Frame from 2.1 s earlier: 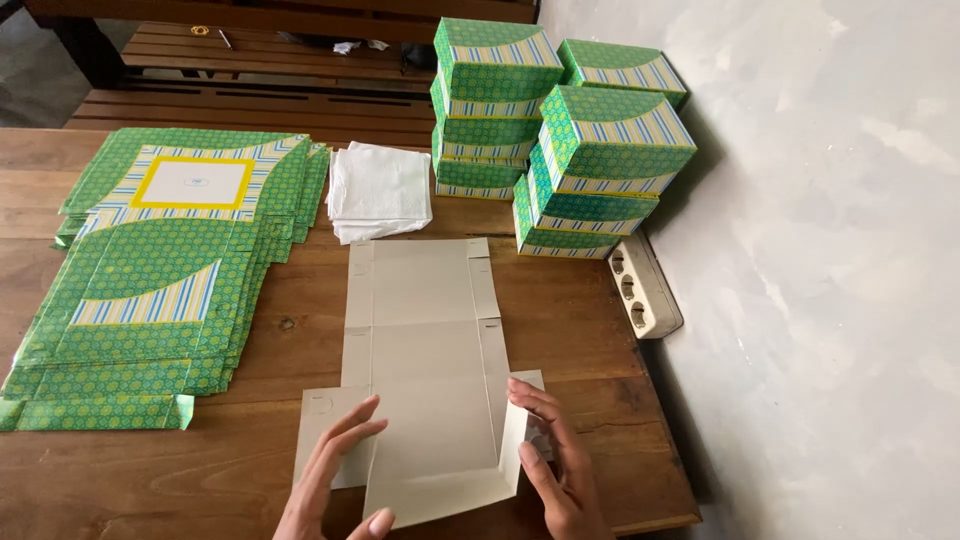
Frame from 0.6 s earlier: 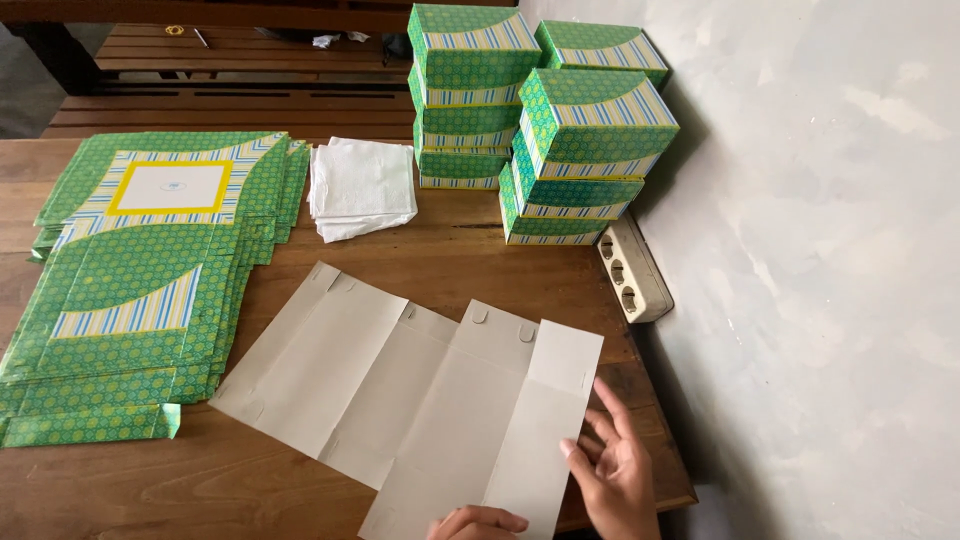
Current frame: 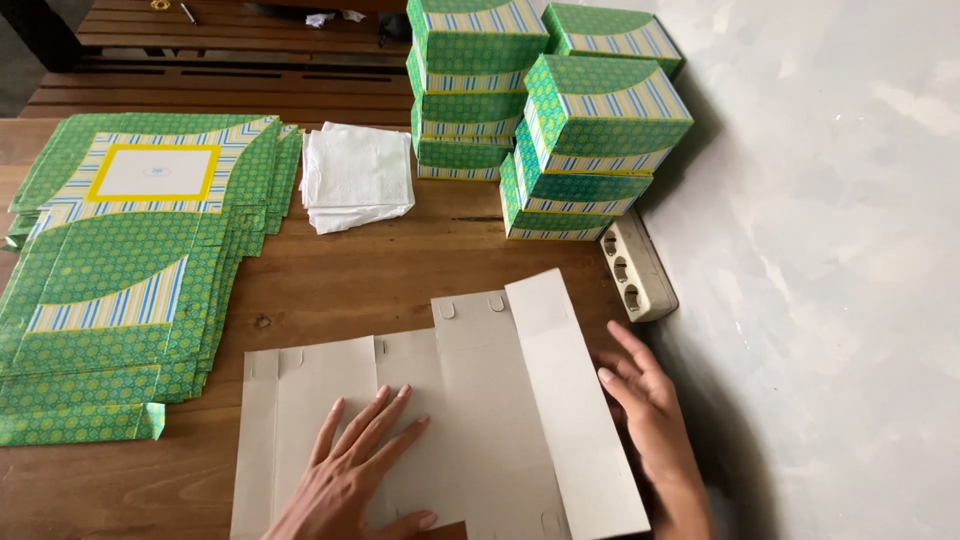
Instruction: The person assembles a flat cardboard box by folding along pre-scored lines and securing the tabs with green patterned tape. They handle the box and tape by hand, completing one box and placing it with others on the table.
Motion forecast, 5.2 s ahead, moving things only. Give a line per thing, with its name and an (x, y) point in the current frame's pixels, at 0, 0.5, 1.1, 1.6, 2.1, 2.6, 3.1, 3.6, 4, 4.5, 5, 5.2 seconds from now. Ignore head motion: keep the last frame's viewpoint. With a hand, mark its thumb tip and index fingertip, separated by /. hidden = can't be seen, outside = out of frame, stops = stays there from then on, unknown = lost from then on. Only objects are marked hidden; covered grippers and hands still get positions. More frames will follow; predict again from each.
green patterned cardboard box blank: (427, 435) (450, 434) (428, 434) (391, 426) stops
left hand: (436, 518)/(429, 416) (455, 511)/(455, 415) (446, 514)/(450, 420) (367, 516)/(372, 483) (264, 455)/(292, 386) (411, 448)/(423, 392) (434, 459)/(429, 394) stops
right hand: (602, 377)/(608, 328) (634, 466)/(616, 422) (501, 490)/(480, 417) (431, 494)/(406, 429) (400, 507)/(391, 447) (420, 489)/(411, 442) (451, 452)/(473, 387) (446, 358)/(463, 306) (454, 368)/(473, 314) (469, 481)/(492, 413) (459, 407)/(482, 341) (457, 369)/(481, 307)

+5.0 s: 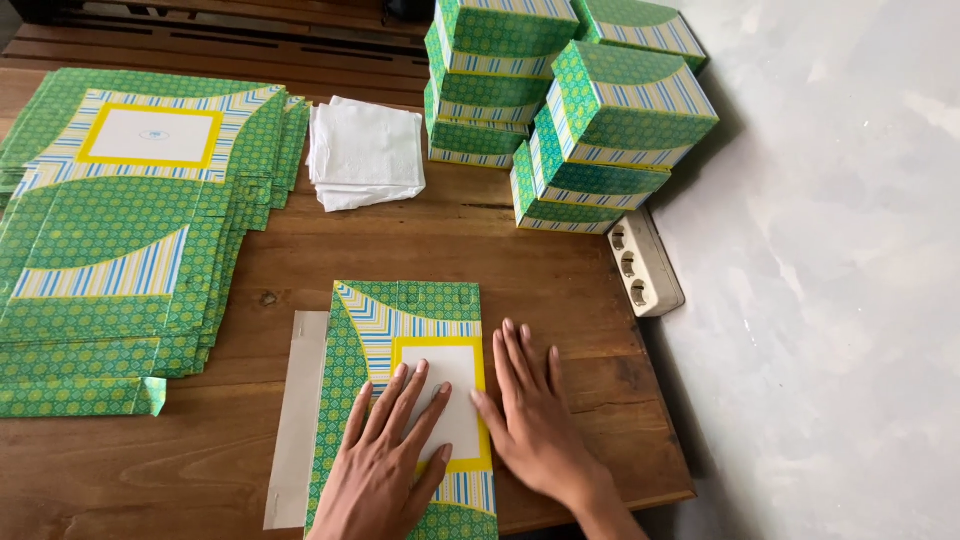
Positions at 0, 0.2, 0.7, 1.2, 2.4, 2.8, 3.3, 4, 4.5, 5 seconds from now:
green patterned cardboard box blank: (398, 409) (398, 412) (398, 410) (401, 411) (401, 413) (401, 411) (401, 408) (429, 418) (466, 410) (454, 417)
left hand: (452, 448)/(450, 384) (452, 448)/(449, 385) (452, 449)/(448, 384) (452, 485)/(447, 395) (386, 484)/(331, 392) (363, 398)/(331, 346) (370, 380)/(325, 339) (387, 382)/(359, 325) (443, 430)/(470, 393) (503, 481)/(504, 442)
right hand: (475, 395)/(498, 330) (472, 357)/(497, 296) (477, 384)/(502, 322) (477, 418)/(507, 350) (468, 447)/(478, 378) (467, 448)/(479, 378) (469, 448)/(480, 379) (503, 432)/(497, 406) (527, 428)/(508, 394) (704, 452)/(672, 405)

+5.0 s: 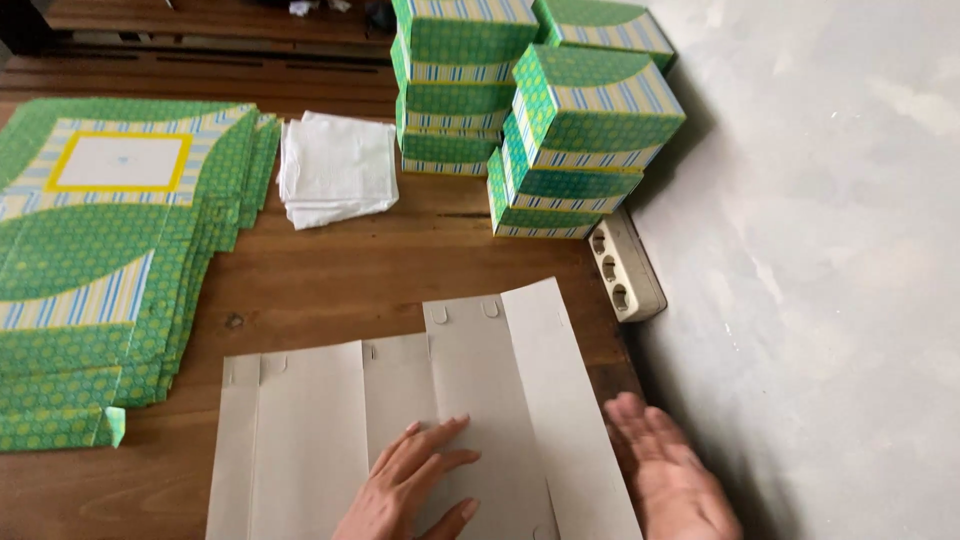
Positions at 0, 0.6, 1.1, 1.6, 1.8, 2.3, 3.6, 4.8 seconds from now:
green patterned cardboard box blank: (420, 435) (397, 445) (381, 443) (450, 421) (448, 424) (459, 427) (456, 414) (459, 412)
left hand: (471, 500)/(473, 460) (235, 510)/(178, 474) outside/(193, 469) (344, 534)/(371, 451) (403, 525)/(395, 451) (361, 496)/(347, 426) (375, 364)/(357, 301) (368, 370)/(332, 301)
right hand: (684, 462)/(650, 413) (423, 488)/(401, 456) (349, 495)/(345, 425) (501, 408)/(477, 383) (526, 408)/(511, 364) (410, 464)/(419, 401) (401, 450)/(404, 379) (400, 448)/(406, 379)

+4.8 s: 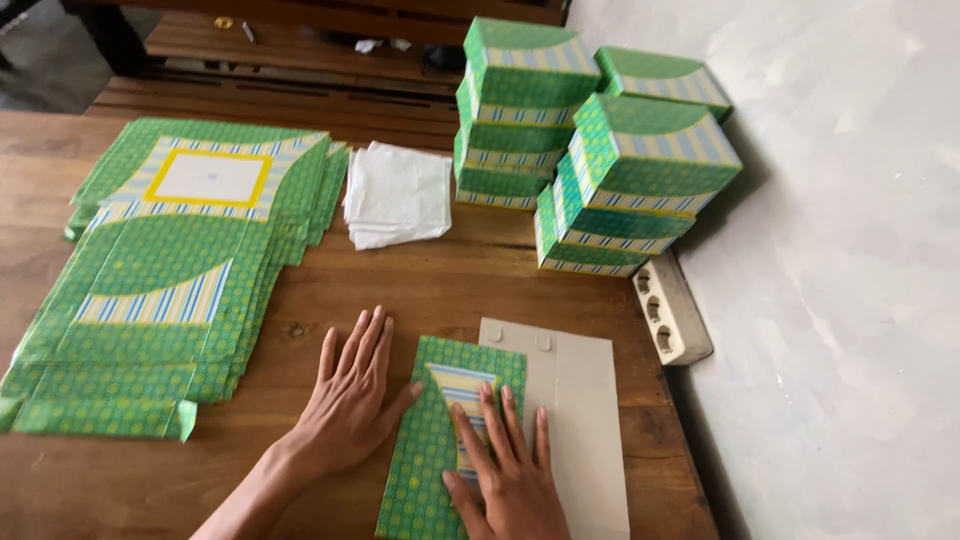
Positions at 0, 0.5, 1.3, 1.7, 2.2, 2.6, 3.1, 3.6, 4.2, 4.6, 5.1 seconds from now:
green patterned cardboard box blank: (502, 438) (504, 427) (502, 428) (497, 429) (503, 435) (504, 435) (470, 440) (445, 442) (440, 446) (427, 452) (422, 444)
left hand: (416, 388)/(389, 319) (412, 378)/(397, 320) (417, 468)/(378, 396) (444, 395)/(419, 333) (518, 476)/(489, 379) (499, 480)/(478, 360) (364, 457)/(327, 343) (363, 494)/(338, 408) (421, 539)/(445, 463) (252, 482)/(244, 476) unknown
right hand: (444, 469)/(455, 401) (441, 471)/(451, 406) (439, 474)/(446, 412) (518, 449)/(502, 403) (559, 470)/(557, 420) (561, 470)/(558, 417) (561, 472)/(558, 421) (561, 469)/(558, 420) (564, 468)/(556, 421) (565, 466)/(555, 430) (605, 481)/(583, 452)

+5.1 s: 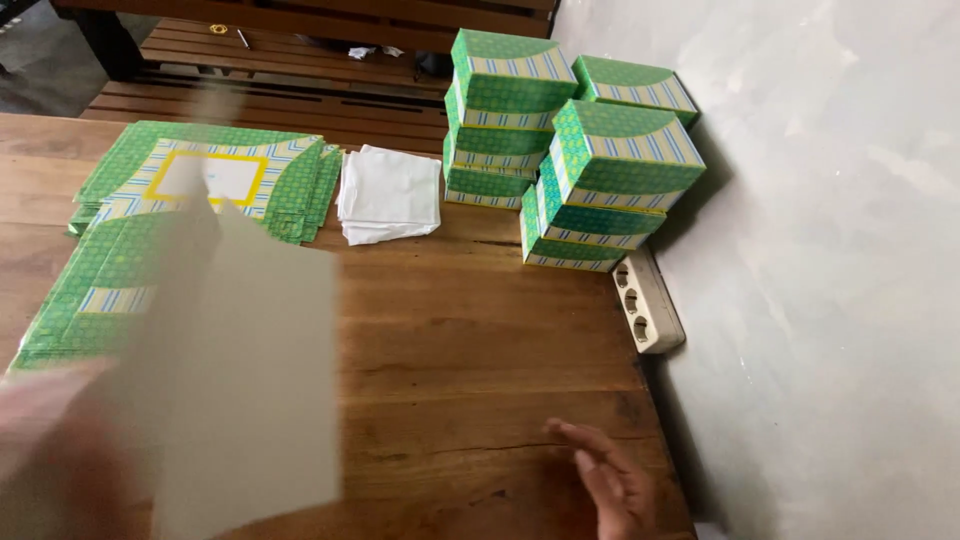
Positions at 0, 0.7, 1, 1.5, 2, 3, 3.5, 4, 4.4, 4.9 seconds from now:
green patterned cardboard box blank: (413, 425) (408, 418) (410, 409) (400, 413) (389, 411) (351, 410) stops
right hand: (582, 456)/(563, 431) (569, 443)/(560, 407) (599, 429)/(591, 411) (571, 472)/(575, 446) unknown

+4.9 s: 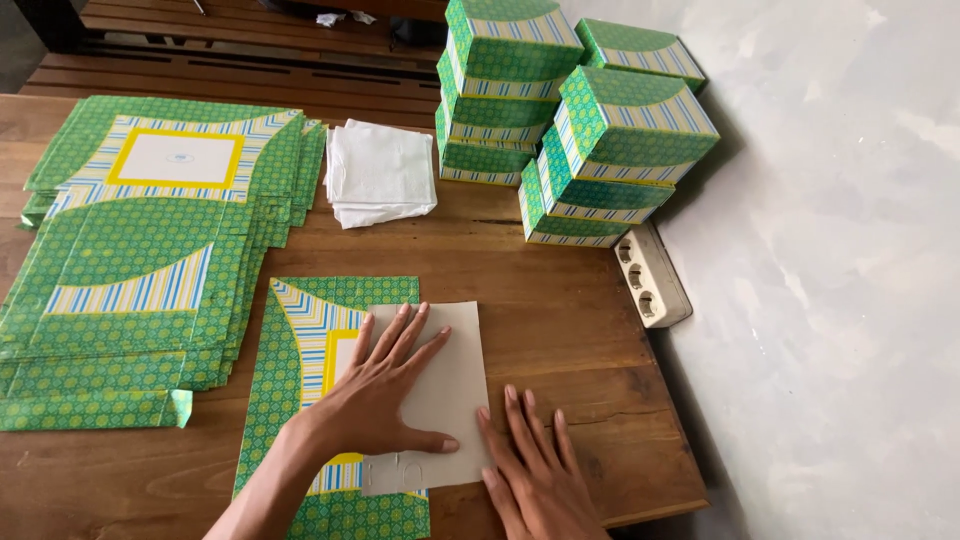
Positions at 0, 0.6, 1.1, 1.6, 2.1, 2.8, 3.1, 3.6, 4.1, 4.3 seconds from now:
green patterned cardboard box blank: (366, 403) (367, 401) (365, 401) (366, 401) (365, 399) (367, 399) (375, 397) (442, 373) (436, 338) (411, 340)
left hand: (455, 452)/(448, 328) (456, 446)/(447, 323) (456, 448)/(446, 325) (455, 448)/(445, 325) (457, 448)/(448, 325) (380, 347)/(351, 306) (404, 365)/(386, 301) (463, 368)/(434, 275) (292, 334)/(245, 261) (244, 335)/(211, 290)
right hand: (487, 471)/(481, 409) (467, 365)/(465, 315) (475, 388)/(492, 322) (480, 399)/(498, 331) (473, 323)/(489, 273) (477, 445)/(488, 370) (478, 441)/(490, 369) (526, 409)/(518, 360) (558, 396)/(572, 351) (575, 393)/(590, 360)

